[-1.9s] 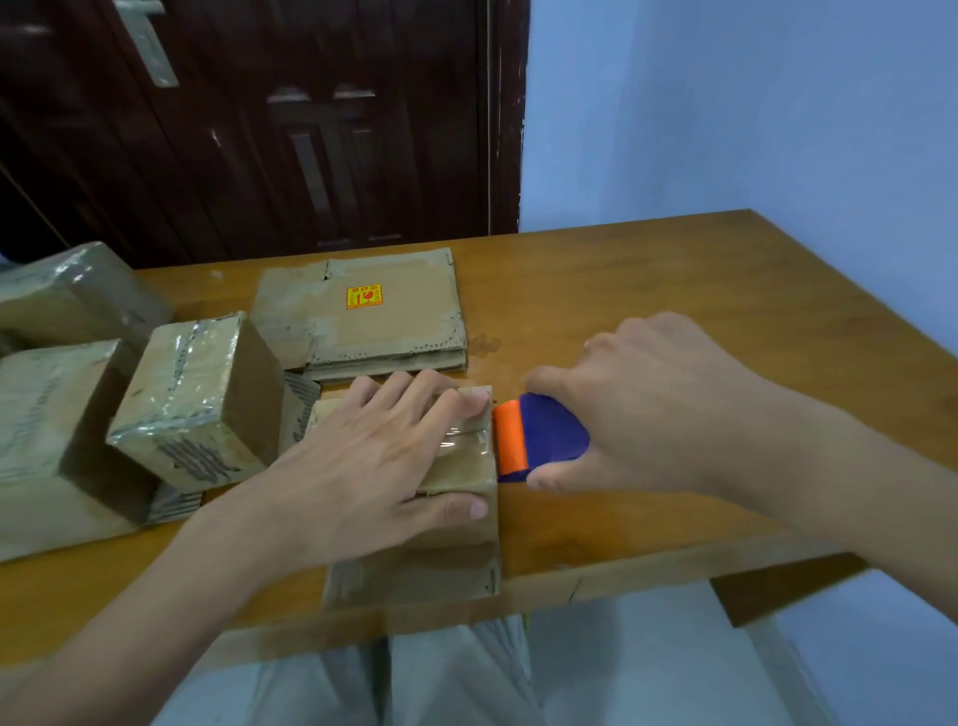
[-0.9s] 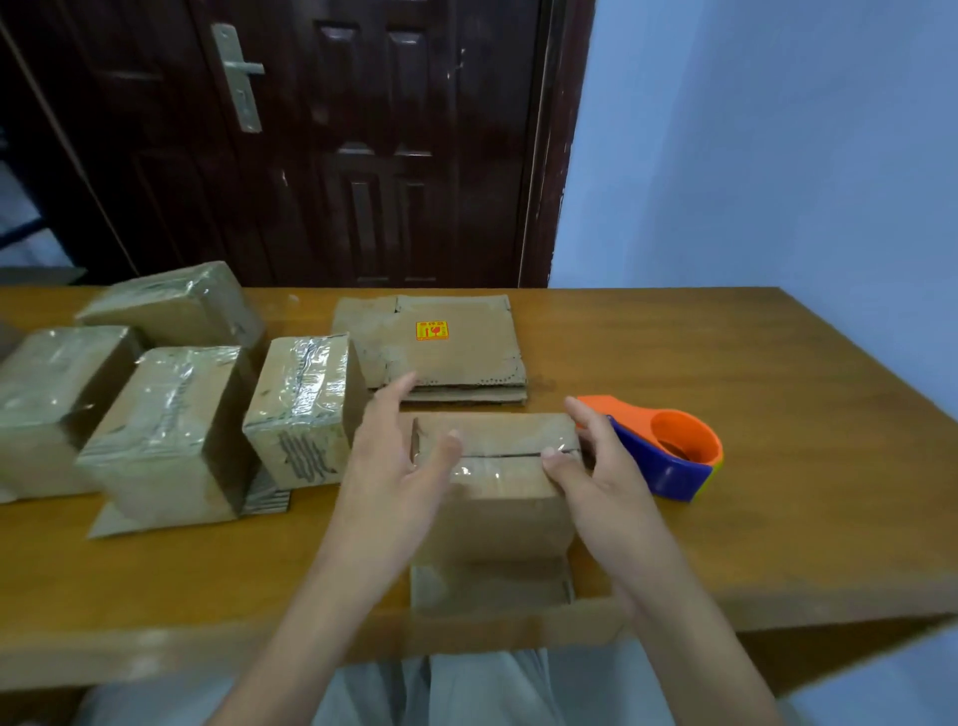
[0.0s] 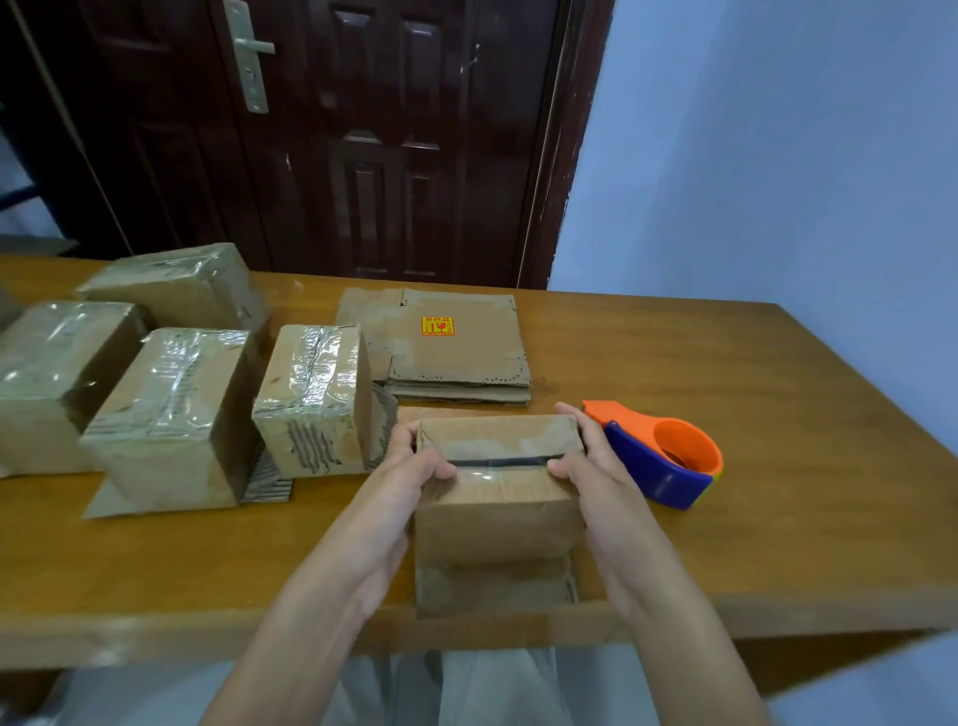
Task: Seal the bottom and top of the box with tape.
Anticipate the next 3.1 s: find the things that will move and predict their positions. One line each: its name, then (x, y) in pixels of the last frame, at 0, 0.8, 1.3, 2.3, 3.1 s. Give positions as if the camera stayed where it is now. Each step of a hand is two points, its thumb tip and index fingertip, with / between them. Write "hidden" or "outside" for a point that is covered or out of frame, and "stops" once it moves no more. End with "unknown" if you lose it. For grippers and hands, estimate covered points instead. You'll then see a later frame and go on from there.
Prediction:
orange and blue tape dispenser: (659, 454) (659, 454) (659, 454) (659, 454) (633, 445)
small plain cardboard box: (497, 501) (509, 499) (514, 499) (510, 498) (527, 498)
left hand: (451, 477)/(444, 442) (480, 436)/(476, 430) (511, 445)/(479, 437) (451, 404)/(477, 421) (525, 516)/(506, 475)
right hand: (552, 459)/(551, 401) (541, 431)/(539, 430) (507, 440)/(547, 421) (590, 408)/(557, 388) (624, 445)/(640, 412)

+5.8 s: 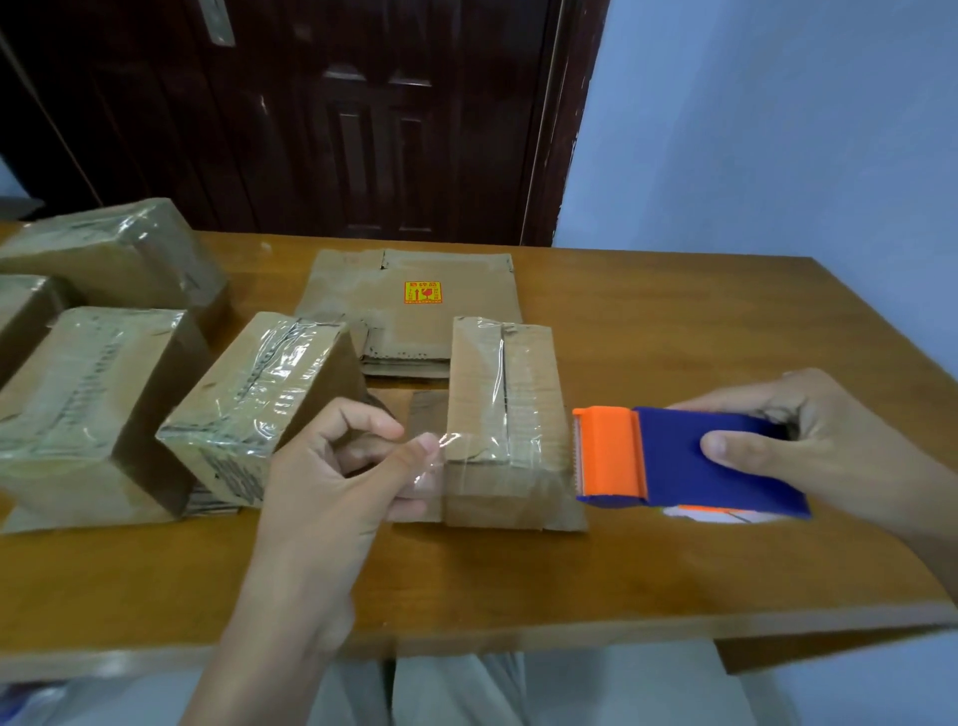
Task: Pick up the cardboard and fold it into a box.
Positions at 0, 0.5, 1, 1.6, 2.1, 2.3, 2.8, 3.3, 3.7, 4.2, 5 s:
orange and blue tape dispenser: hidden hidden (652, 466) (668, 465) (719, 470) (711, 462) (702, 453) (676, 455) (705, 463) (702, 428) (698, 452)
small plain cardboard box: (506, 427) (506, 427) (506, 427) (537, 415) (536, 411) (540, 410) (534, 415) (526, 419) (520, 425) (525, 423) (531, 414)
left hand: (435, 446)/(408, 434) (433, 448)/(453, 433) (497, 487)/(441, 399) (547, 403)/(528, 315) (547, 400)/(541, 343) (546, 403)/(546, 350) (549, 401)/(544, 349) (539, 399)/(534, 344) (537, 401)/(534, 351) (536, 399)/(535, 348) (507, 394)/(546, 357)

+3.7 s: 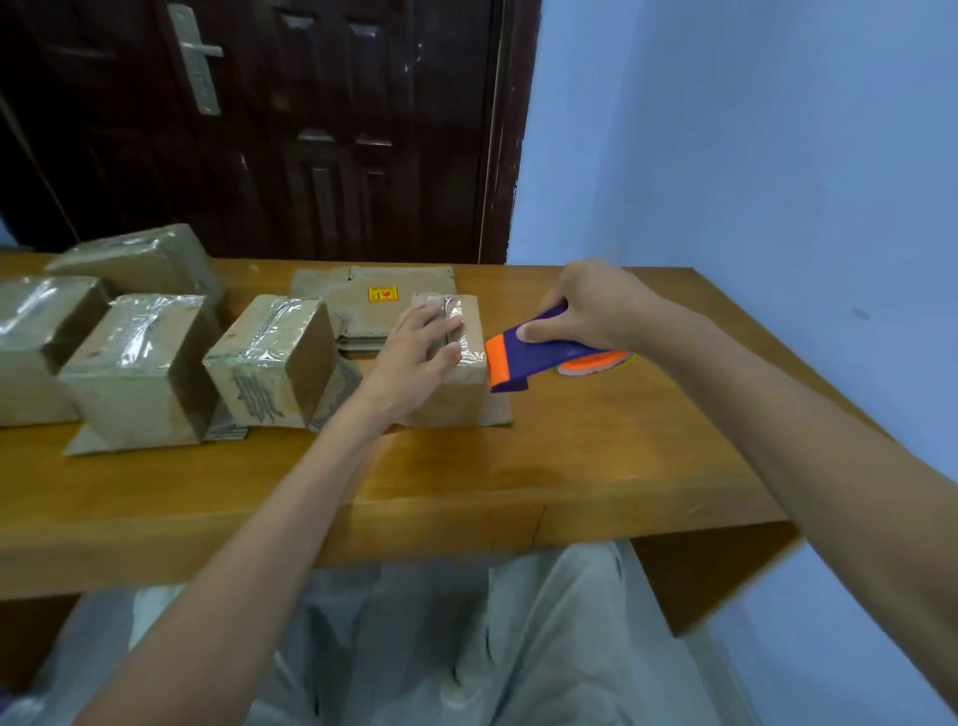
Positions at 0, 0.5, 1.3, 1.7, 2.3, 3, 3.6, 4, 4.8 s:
orange and blue tape dispenser: (546, 352) (568, 352) (538, 337) stops
left hand: (458, 344)/(458, 314) (457, 342)/(458, 312) (435, 336)/(463, 315) (404, 323)/(436, 312) (412, 386)/(434, 355) (424, 387)/(433, 357) (426, 385)/(434, 357) (432, 367)/(434, 356) (436, 385)/(435, 353)
right hand: (517, 331)/(540, 333) (578, 345)/(581, 331) (469, 363)/(495, 336) (507, 345)/(499, 315) (492, 384)/(479, 338) (484, 394)/(478, 345) (467, 394)/(478, 338) (470, 378)/(477, 339) (480, 370)/(473, 345)

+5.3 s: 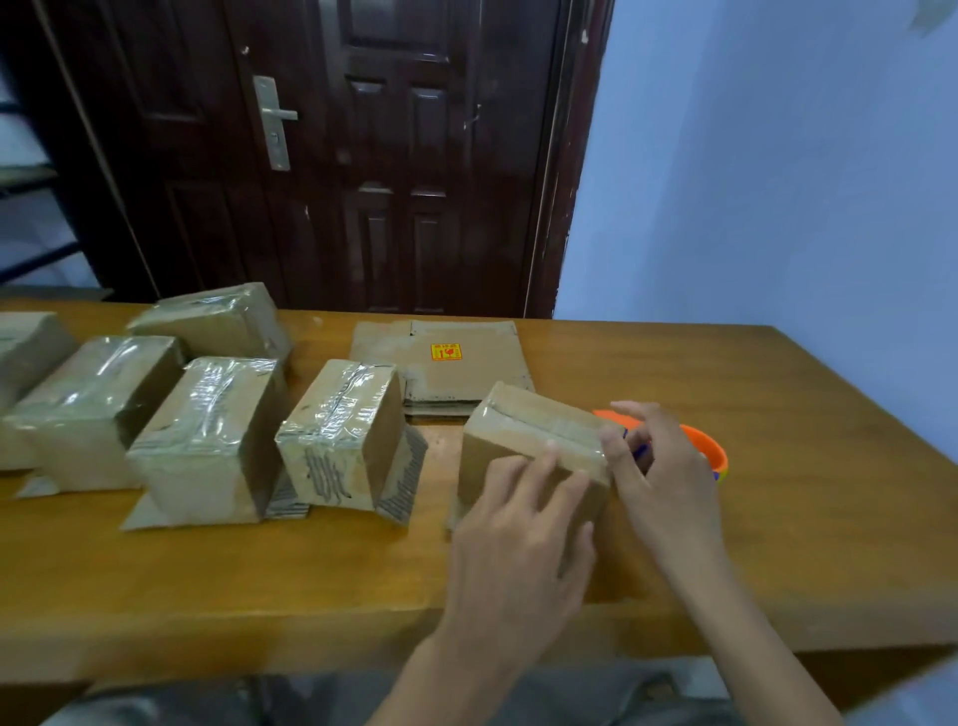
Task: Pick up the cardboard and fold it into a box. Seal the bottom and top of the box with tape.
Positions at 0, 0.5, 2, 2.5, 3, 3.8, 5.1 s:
orange and blue tape dispenser: (698, 446) (698, 446) (660, 490) (704, 423) (676, 418) (641, 441) (668, 426)
small plain cardboard box: (531, 449) (532, 463) (541, 437) (541, 437) (541, 437) (541, 437) (543, 423)
left hand: (591, 523)/(589, 488) (529, 483)/(541, 454) (548, 446)/(538, 432) (522, 448)/(513, 441) (513, 437)/(512, 434) (493, 451)/(503, 471) (563, 479)/(562, 433)
right hand: (610, 429)/(613, 410) (565, 386)/(556, 370) (667, 492)/(635, 436) (688, 412)/(669, 409) (672, 403)/(652, 414) (642, 425)/(624, 443) (627, 422)/(640, 431)

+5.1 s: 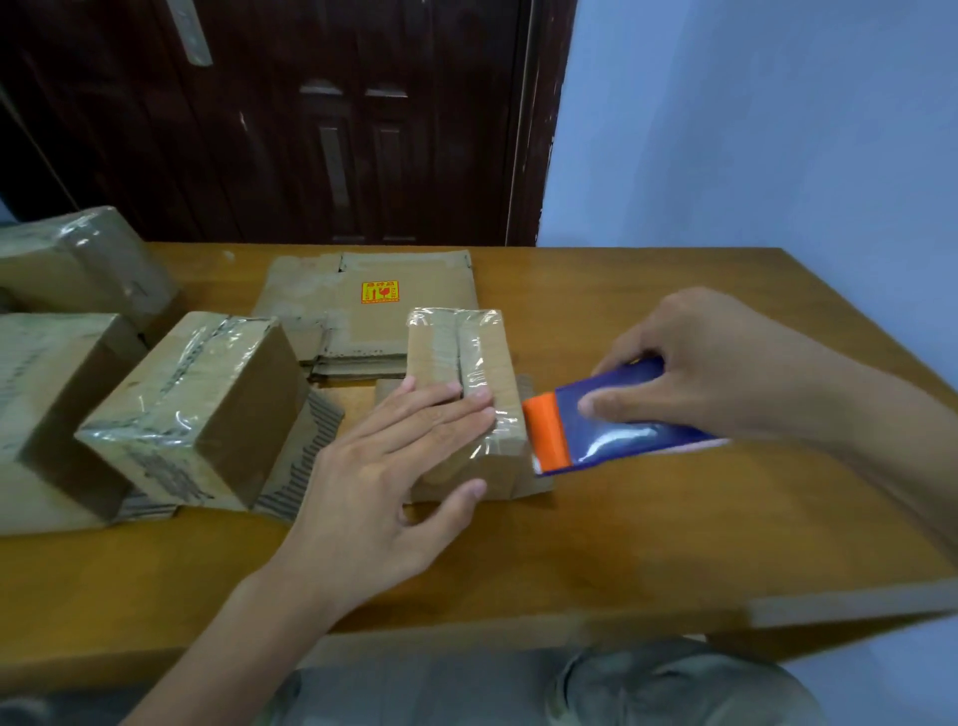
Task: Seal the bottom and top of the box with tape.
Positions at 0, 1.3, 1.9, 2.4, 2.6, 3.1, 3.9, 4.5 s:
orange and blue tape dispenser: (617, 424) (640, 444) stops
small plain cardboard box: (464, 397) (480, 407) (483, 414) (484, 416) (483, 417) (484, 414) (485, 409) (490, 407)
left hand: (487, 473)/(492, 408) (410, 404)/(437, 378) (413, 460)/(429, 401) (419, 462)/(432, 408) (427, 460)/(433, 412) (435, 452)/(439, 412) (457, 444)/(438, 420) (442, 426)/(446, 395)
right hand: (576, 395)/(597, 403) (562, 467)/(514, 417) (554, 465)/(521, 413) (552, 466)/(520, 414) (545, 465)/(520, 416) (540, 468)/(519, 420) (518, 450)/(526, 423) (530, 431)/(522, 418)

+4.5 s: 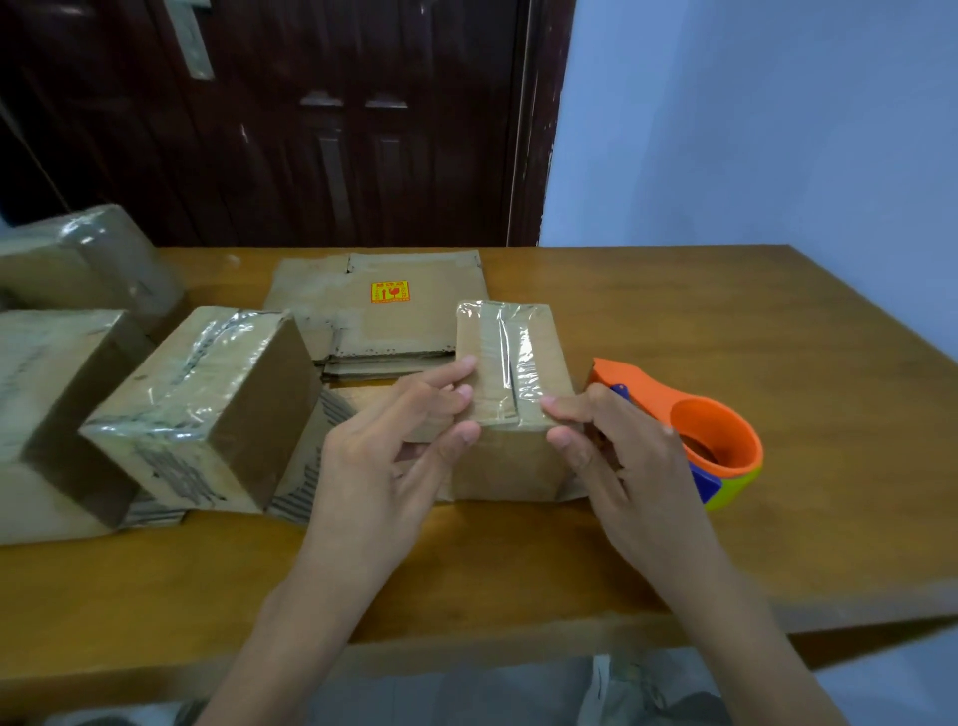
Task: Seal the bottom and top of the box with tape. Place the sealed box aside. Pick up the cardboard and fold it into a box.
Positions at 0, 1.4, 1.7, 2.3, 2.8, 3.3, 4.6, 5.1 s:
small plain cardboard box: (512, 401) (495, 370) stops
small taped box with black print: (207, 407) (237, 373) (260, 365) (297, 306) (291, 306) hidden (140, 251) (140, 251)
flattened cardboard box with yellow sticker: (380, 304) (380, 304) (370, 288) (374, 265) (362, 32) (361, 174) (381, 445) (416, 485)
left hand: (469, 415)/(471, 385) (296, 454)/(274, 342) (328, 459)/(300, 315) (358, 359)/(331, 250) (348, 358)/(316, 242) outside (77, 377)/(78, 383) (190, 404)/(176, 340)
right hand: (561, 420)/(549, 409) (358, 379)/(361, 308) (357, 344)/(360, 312) (354, 277)/(363, 286) outside/(385, 29) outside (762, 206)/(674, 215) unknown

